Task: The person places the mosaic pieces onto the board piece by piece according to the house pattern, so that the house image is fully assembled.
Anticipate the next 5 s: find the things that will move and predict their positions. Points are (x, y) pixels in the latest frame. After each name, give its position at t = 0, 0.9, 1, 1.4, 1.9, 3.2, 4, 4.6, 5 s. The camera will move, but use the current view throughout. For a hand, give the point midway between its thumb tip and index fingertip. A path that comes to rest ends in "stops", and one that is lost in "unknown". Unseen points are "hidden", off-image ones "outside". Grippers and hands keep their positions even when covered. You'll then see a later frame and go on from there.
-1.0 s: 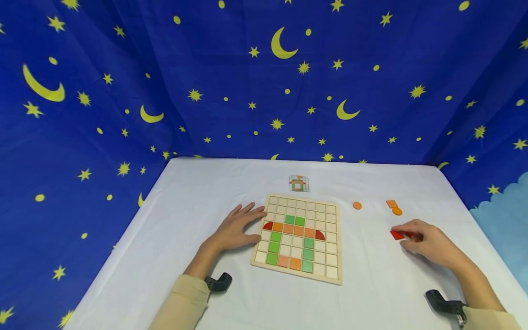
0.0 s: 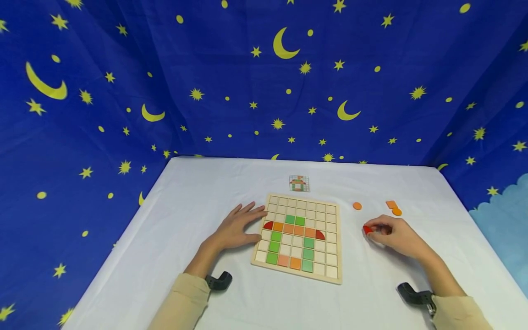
red quarter-circle tile: (368, 229) (323, 218) (319, 218) (312, 222) stops
red quarter-circle tile: hidden (379, 225) (379, 225) (379, 225) (379, 225) (380, 227) (373, 228) (366, 227) (359, 225)
right hand: (365, 232) (320, 221) (316, 222) (309, 223) (311, 222) (378, 230) (373, 228) (362, 226) (355, 226)

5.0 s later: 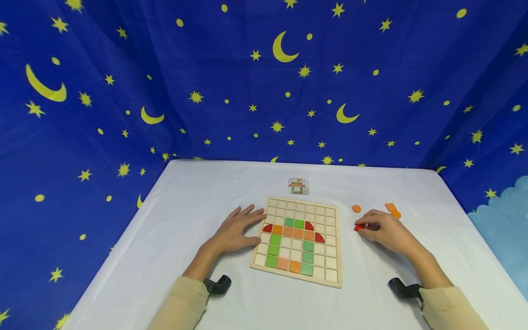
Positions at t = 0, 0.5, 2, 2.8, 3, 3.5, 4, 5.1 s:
red quarter-circle tile: (359, 227) (335, 221) (280, 219) stops
orange square tile: (390, 207) (390, 207) (390, 207) (390, 207) (390, 207) (390, 207) (390, 207) (379, 204)
right hand: (355, 229) (332, 223) (273, 221) (276, 218) (291, 207) (375, 198) (392, 212) (375, 204)

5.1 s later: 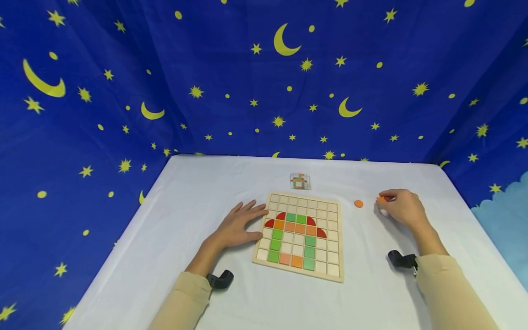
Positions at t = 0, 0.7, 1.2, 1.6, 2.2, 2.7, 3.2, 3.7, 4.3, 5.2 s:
orange square tile: (381, 200) (333, 202) (308, 203) (301, 207) stops
salmon round tile: (358, 204) (358, 204) (358, 204) (358, 204) (358, 204) (358, 204) (358, 204) (358, 201) (337, 197) (303, 201)
right hand: (377, 200) (328, 203) (303, 205) (295, 209) (297, 209) (300, 208) (305, 205) (352, 198) (333, 197) (311, 197)

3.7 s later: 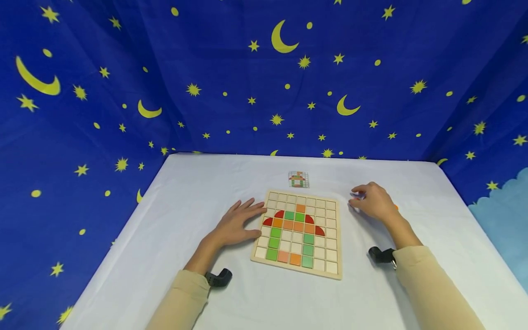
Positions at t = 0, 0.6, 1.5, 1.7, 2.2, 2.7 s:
salmon round tile: (356, 199) (336, 195) (301, 200) stops
right hand: (350, 196) (332, 195) (309, 196) (308, 198) (353, 194) (391, 211)

